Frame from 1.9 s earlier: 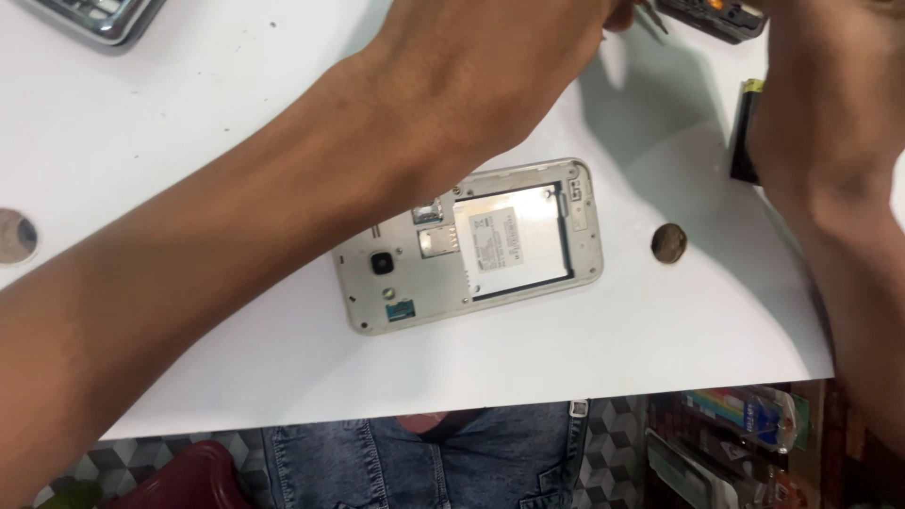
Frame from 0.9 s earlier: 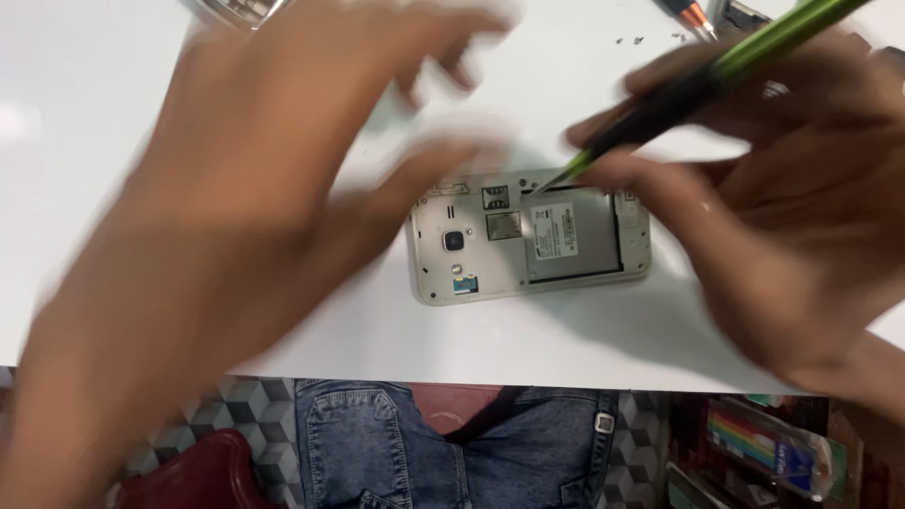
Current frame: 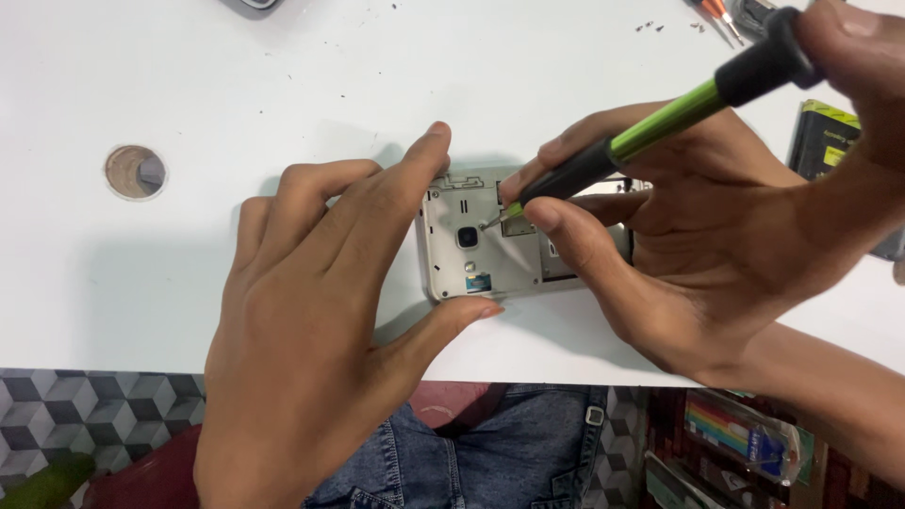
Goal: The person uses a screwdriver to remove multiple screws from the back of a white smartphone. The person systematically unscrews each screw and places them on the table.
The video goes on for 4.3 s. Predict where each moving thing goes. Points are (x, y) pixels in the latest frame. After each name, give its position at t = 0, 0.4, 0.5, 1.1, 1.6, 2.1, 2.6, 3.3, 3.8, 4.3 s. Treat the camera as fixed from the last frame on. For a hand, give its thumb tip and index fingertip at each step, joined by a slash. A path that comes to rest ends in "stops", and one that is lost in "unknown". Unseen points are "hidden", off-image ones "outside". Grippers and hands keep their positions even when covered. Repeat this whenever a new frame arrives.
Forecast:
green and black screwdriver: (662, 127) (673, 137) (674, 175) (566, 196) (607, 161) (621, 158) (595, 162) (546, 195) (572, 179) (569, 161)
white smartphone without back cover: (540, 230) (544, 235) (543, 233) (549, 234) (549, 232) (546, 230) (541, 236) (545, 229) (577, 226) (577, 226)
left hand: (499, 318)/(434, 134) (504, 327)/(440, 142) (504, 327)/(443, 140) (500, 317)/(447, 139) (502, 319)/(442, 138) (497, 319)/(446, 135) (494, 319)/(444, 139) (490, 322)/(433, 141) (498, 346)/(456, 164) (474, 348)/(453, 198)
right hand: (559, 209)/(695, 78) (526, 190)/(567, 90) (510, 216)/(553, 115) (559, 254)/(543, 196) (532, 251)/(531, 159) (544, 241)/(537, 167) (543, 233)/(525, 180) (574, 223)/(653, 88) (517, 266)/(663, 77) (530, 234)/(647, 88)

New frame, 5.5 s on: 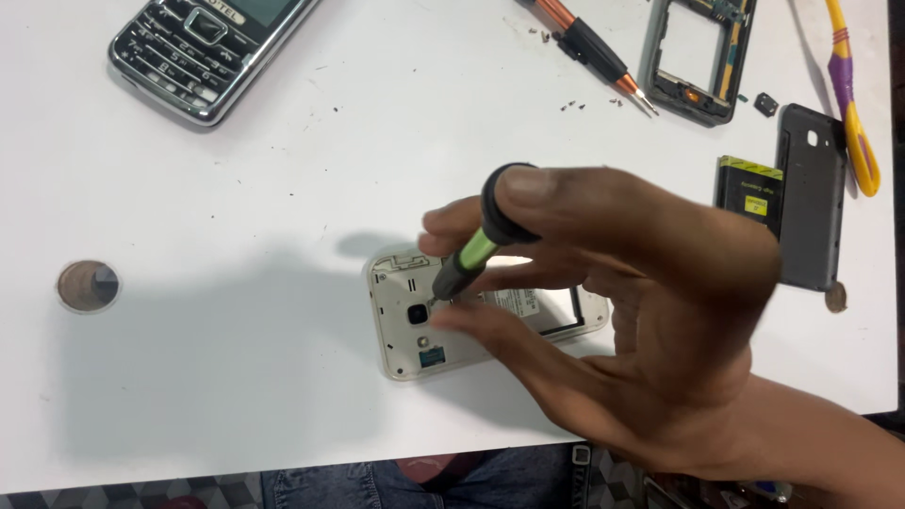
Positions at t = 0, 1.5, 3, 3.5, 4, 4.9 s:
green and black screwdriver: (478, 247) (477, 286) (514, 265) (521, 265) (506, 271) (521, 250)
left hand: (381, 395)/(380, 317) (462, 254)/(455, 218) (521, 217)/(452, 188) (516, 212)/(460, 183) (510, 205)/(459, 183) (492, 190)/(464, 178)
right hand: (462, 310)/(535, 187) (458, 358)/(500, 229) (540, 291)/(515, 229) (506, 308)/(513, 225) (492, 307)/(517, 197) (500, 302)/(465, 226)

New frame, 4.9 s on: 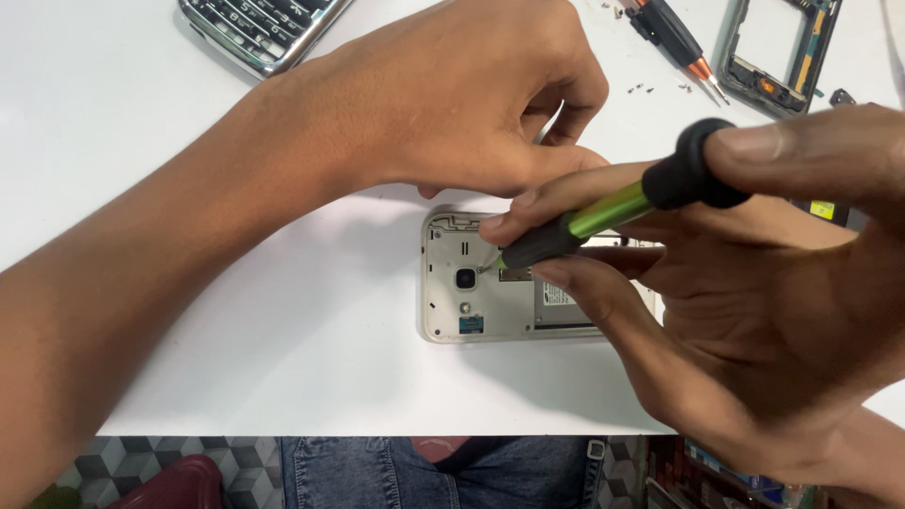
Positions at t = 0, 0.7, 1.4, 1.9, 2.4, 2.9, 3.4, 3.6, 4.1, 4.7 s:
green and black screwdriver: (611, 211) (615, 214) (610, 216) (573, 226) (554, 272) (575, 232) (648, 211) (621, 214) (619, 195) (603, 214)
left hand: (564, 159)/(534, 143) (554, 161)/(530, 142) (563, 174)/(526, 149) (585, 184)/(522, 154) (527, 215)/(529, 165) (490, 191)/(528, 177) (498, 214)/(526, 183) (498, 216)/(520, 191) (503, 186)/(511, 151) (473, 358)/(465, 225)
right hand: (574, 267)/(557, 175) (576, 269)/(540, 228) (562, 274)/(540, 217) (576, 256)/(525, 229) (582, 284)/(581, 211) (582, 258)/(513, 240) (543, 273)/(537, 226) (539, 271)/(527, 224) (556, 282)/(534, 227) (554, 272)/(556, 186)

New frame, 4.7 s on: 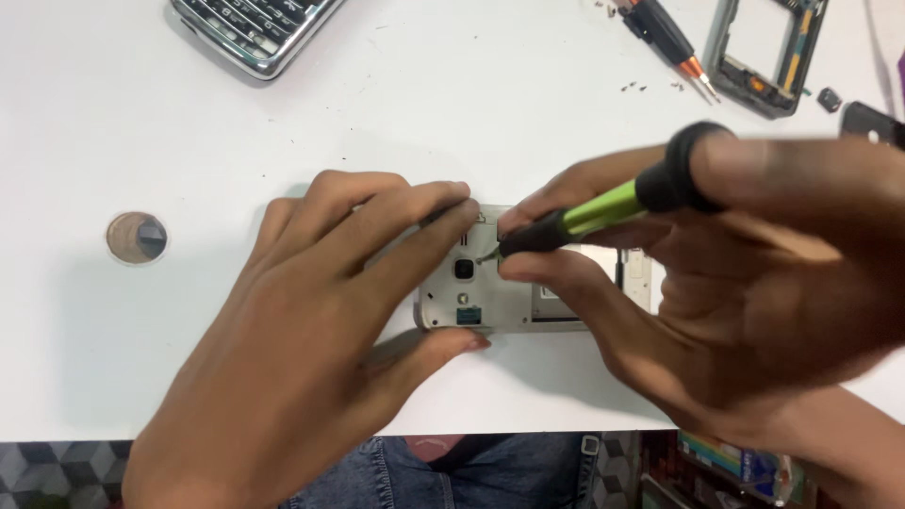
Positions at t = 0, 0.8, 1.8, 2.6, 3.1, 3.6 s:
green and black screwdriver: (604, 209) (571, 212) (599, 233) (900, 53) (898, 37) (896, 25)
left hand: (477, 355)/(465, 223) (478, 355)/(467, 224) (479, 367)/(461, 222) (530, 223)/(536, 209) (617, 65)/(628, 83) (585, 5)/outside
right hand: (556, 268)/(557, 182) (539, 290)/(583, 172) (556, 274)/(660, 137) (792, 151)/(837, 69) outside outside/(876, 64)

